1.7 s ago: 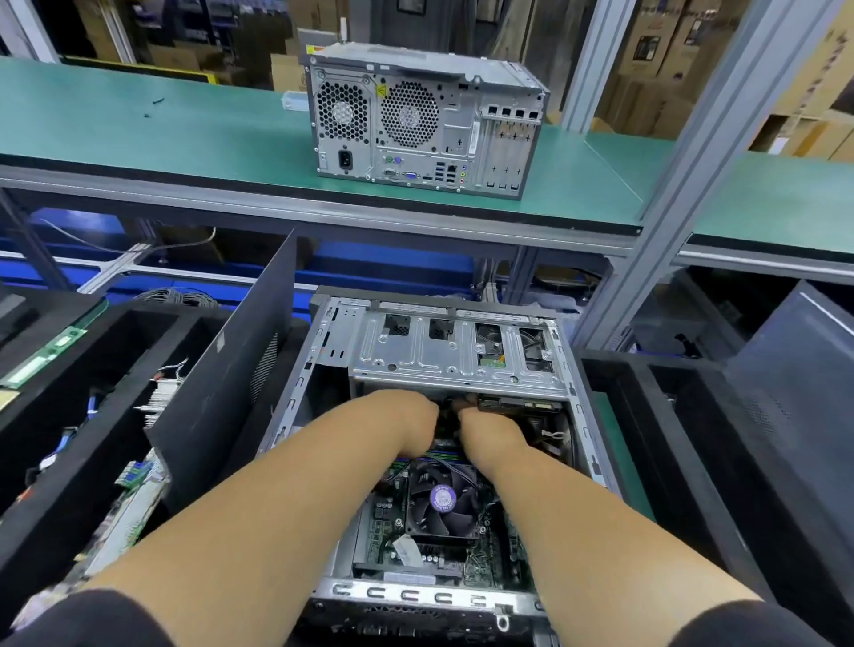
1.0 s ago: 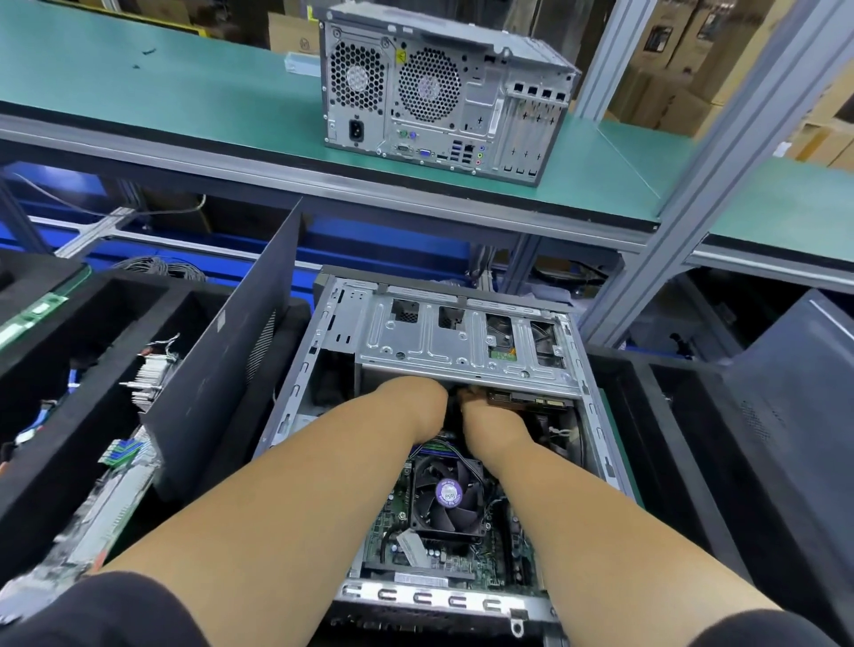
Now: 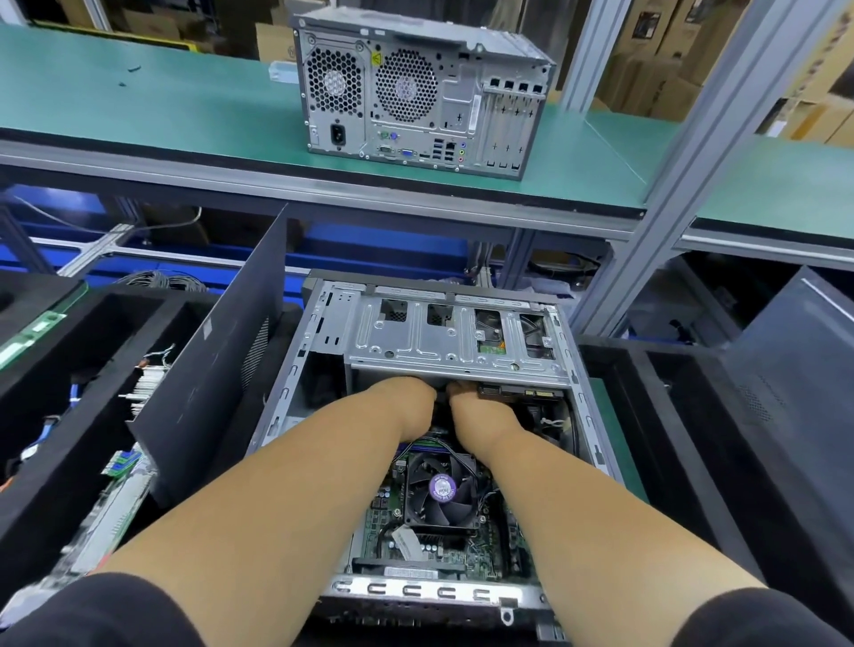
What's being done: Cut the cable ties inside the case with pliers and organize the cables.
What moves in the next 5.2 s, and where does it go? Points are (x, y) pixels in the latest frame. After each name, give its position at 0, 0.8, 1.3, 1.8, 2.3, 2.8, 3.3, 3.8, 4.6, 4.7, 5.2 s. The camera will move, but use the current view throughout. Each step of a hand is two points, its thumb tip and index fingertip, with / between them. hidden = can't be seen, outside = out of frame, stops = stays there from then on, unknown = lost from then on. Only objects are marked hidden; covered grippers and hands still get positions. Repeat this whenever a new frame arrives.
black SATA cable: hidden (432, 405) (418, 409) (494, 386) (659, 372) (683, 382) (641, 454) (633, 451) stops
left hand: (420, 412)/(422, 405) (432, 413)/(423, 414) (417, 413)/(416, 405) (454, 388)/(465, 319) (560, 406)/(528, 294) (601, 422)/(585, 340) (581, 420)/(569, 351) (543, 431)/(549, 400) (464, 429)/(483, 412) (465, 427)/(481, 414) (453, 449)/(459, 440)
right hand: (451, 413)/(453, 400) (435, 417)/(426, 408) (418, 420)/(424, 420) (487, 368)/(476, 382) (672, 344)/(655, 339) (698, 380)/(684, 380) (625, 410)/(641, 408) (616, 371)/(610, 354) (511, 431)/(496, 437) (520, 452)/(508, 449) (514, 445)/(503, 430)

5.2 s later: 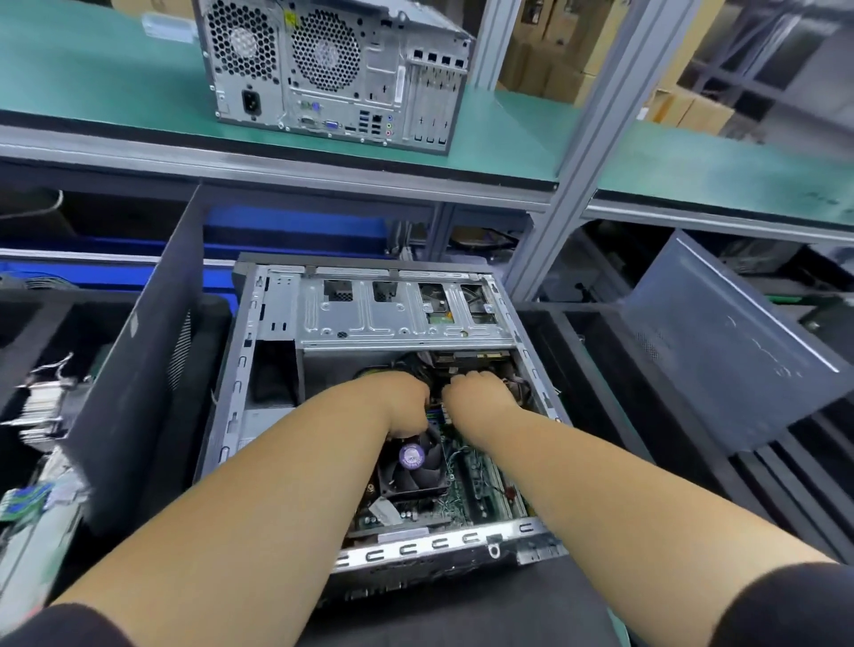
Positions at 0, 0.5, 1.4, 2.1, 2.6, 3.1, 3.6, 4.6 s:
black SATA cable: hidden hidden hidden (455, 346) (489, 339) (461, 321) (613, 274) (559, 378)
left hand: (416, 418)/(418, 410) (422, 416)/(416, 410) (427, 420)/(414, 409) (441, 411)/(462, 386) (474, 372)/(487, 379) (470, 351)/(489, 353) (451, 357)/(456, 351) (413, 396)/(416, 396)
right hand: (469, 406)/(456, 394) (480, 410)/(469, 412) (466, 402)/(449, 385) (471, 315)/(463, 311) (523, 313)/(519, 309) (453, 403)/(461, 304) (556, 302)/(584, 269) (530, 337)/(530, 311)

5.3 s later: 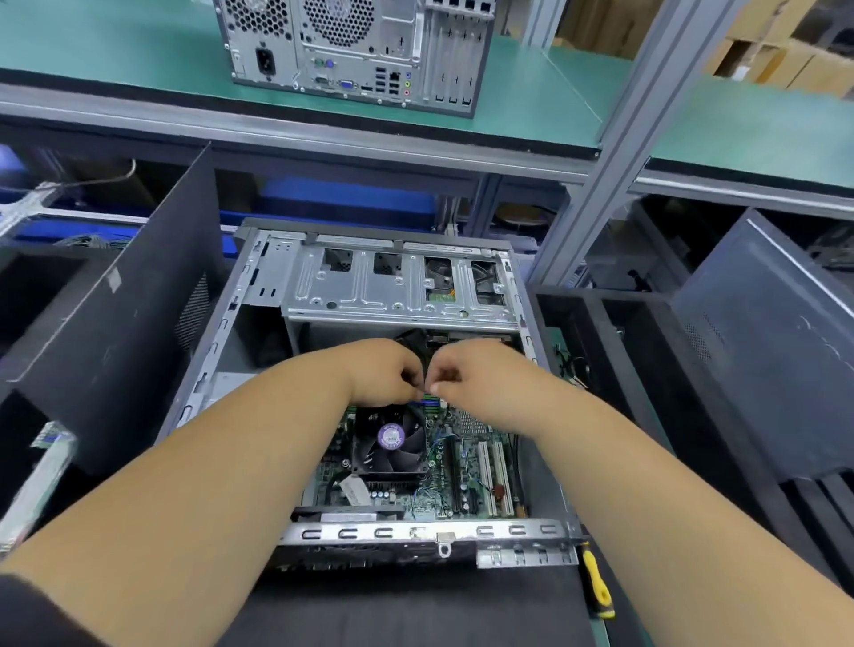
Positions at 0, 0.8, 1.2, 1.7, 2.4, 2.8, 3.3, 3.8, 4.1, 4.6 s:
left hand: (421, 395)/(414, 396) (397, 380)/(409, 391) (389, 378)/(403, 387) (401, 387)/(405, 393) stops
right hand: (432, 386)/(428, 391) (446, 415)/(431, 416) (447, 420)/(433, 421) (457, 480)/(467, 479) (448, 500)/(461, 502) (446, 503)/(461, 504) (449, 500)/(460, 500) (442, 508)/(461, 504) (450, 508)/(460, 495) (447, 511)/(458, 495)

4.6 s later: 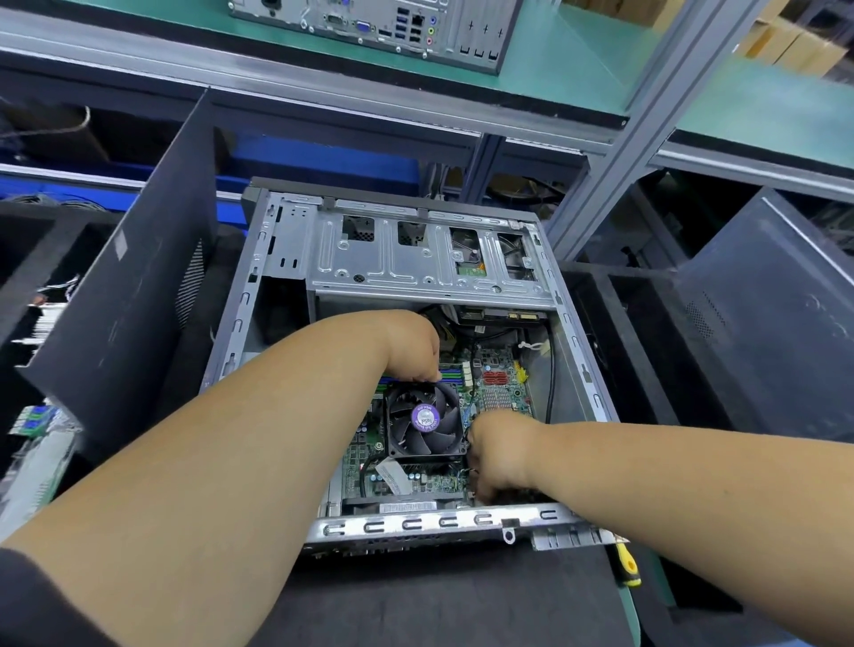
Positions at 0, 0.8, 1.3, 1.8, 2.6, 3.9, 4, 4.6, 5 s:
left hand: (440, 371)/(426, 372) (442, 371)/(426, 372) (441, 371)/(426, 372) (442, 371)/(428, 371) (441, 372)/(426, 372) (442, 373)/(428, 376) (443, 374)/(434, 377) (524, 424)/(529, 423) (549, 435)/(533, 418)
right hand: (478, 491)/(487, 475) (471, 500)/(487, 481) (477, 503)/(489, 492) (475, 505)/(488, 495) (478, 489)/(486, 471) (452, 354)/(451, 355) (456, 354)/(455, 355) (552, 341)/(550, 334) (558, 347)/(558, 349)

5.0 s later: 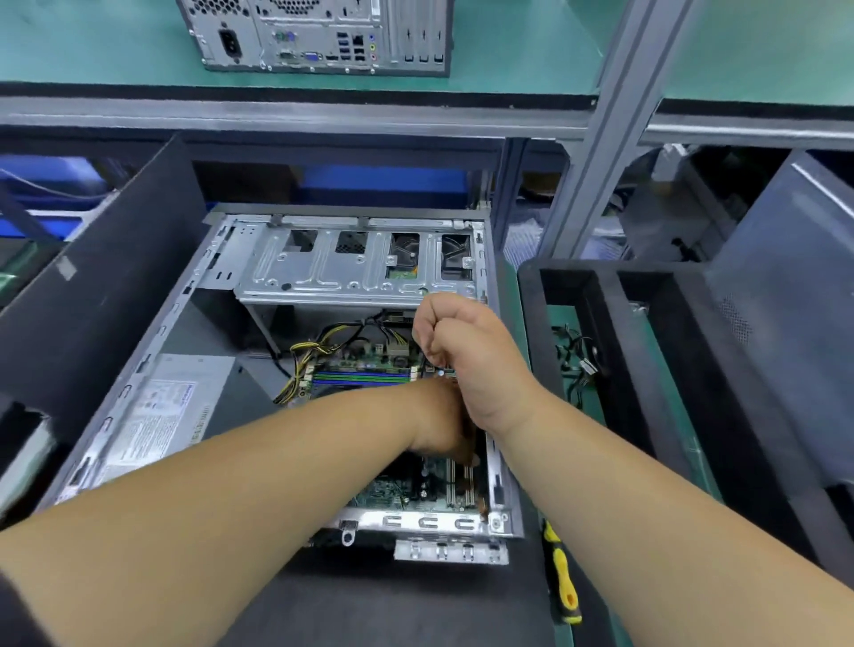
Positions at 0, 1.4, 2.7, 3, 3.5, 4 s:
left hand: (472, 443)/(471, 426) (482, 493)/(472, 495) (466, 379)/(454, 379) (479, 375)/(455, 373) (479, 369)/(466, 371) (474, 371)/(463, 372)
right hand: (431, 348)/(426, 349) (416, 350)/(414, 356) (470, 284)/(487, 287) (452, 276)/(448, 265) (448, 287)/(440, 273) (455, 286)/(442, 273)

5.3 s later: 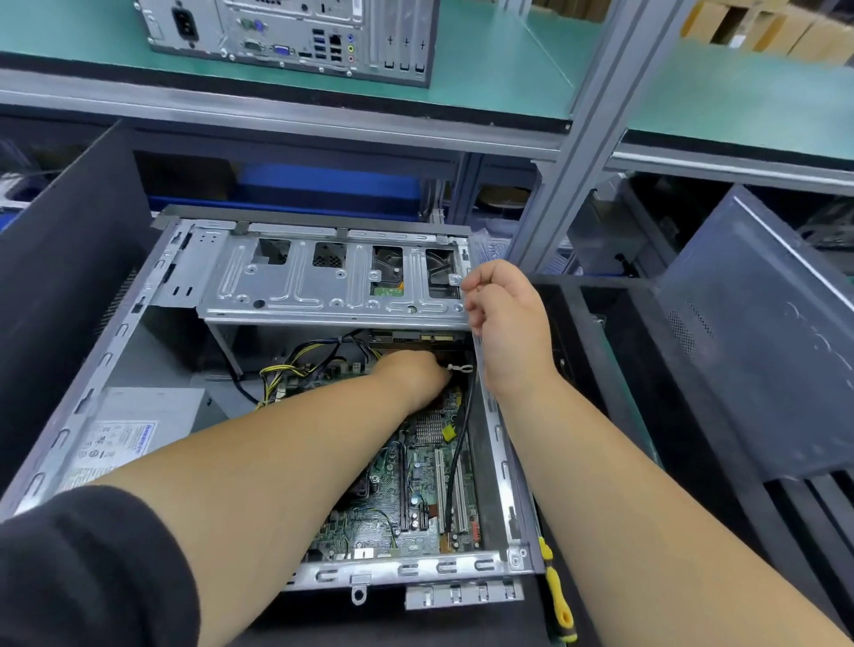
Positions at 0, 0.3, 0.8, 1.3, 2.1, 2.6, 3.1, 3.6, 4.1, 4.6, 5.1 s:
left hand: (447, 369)/(427, 376) (457, 364)/(441, 346) (453, 364)/(440, 350) (445, 362)/(438, 354) (447, 361)/(435, 359) (451, 362)/(437, 347) (442, 362)/(438, 352) (436, 361)/(436, 348) (439, 365)/(432, 360) (436, 365)/(432, 363) (441, 372)/(430, 378)

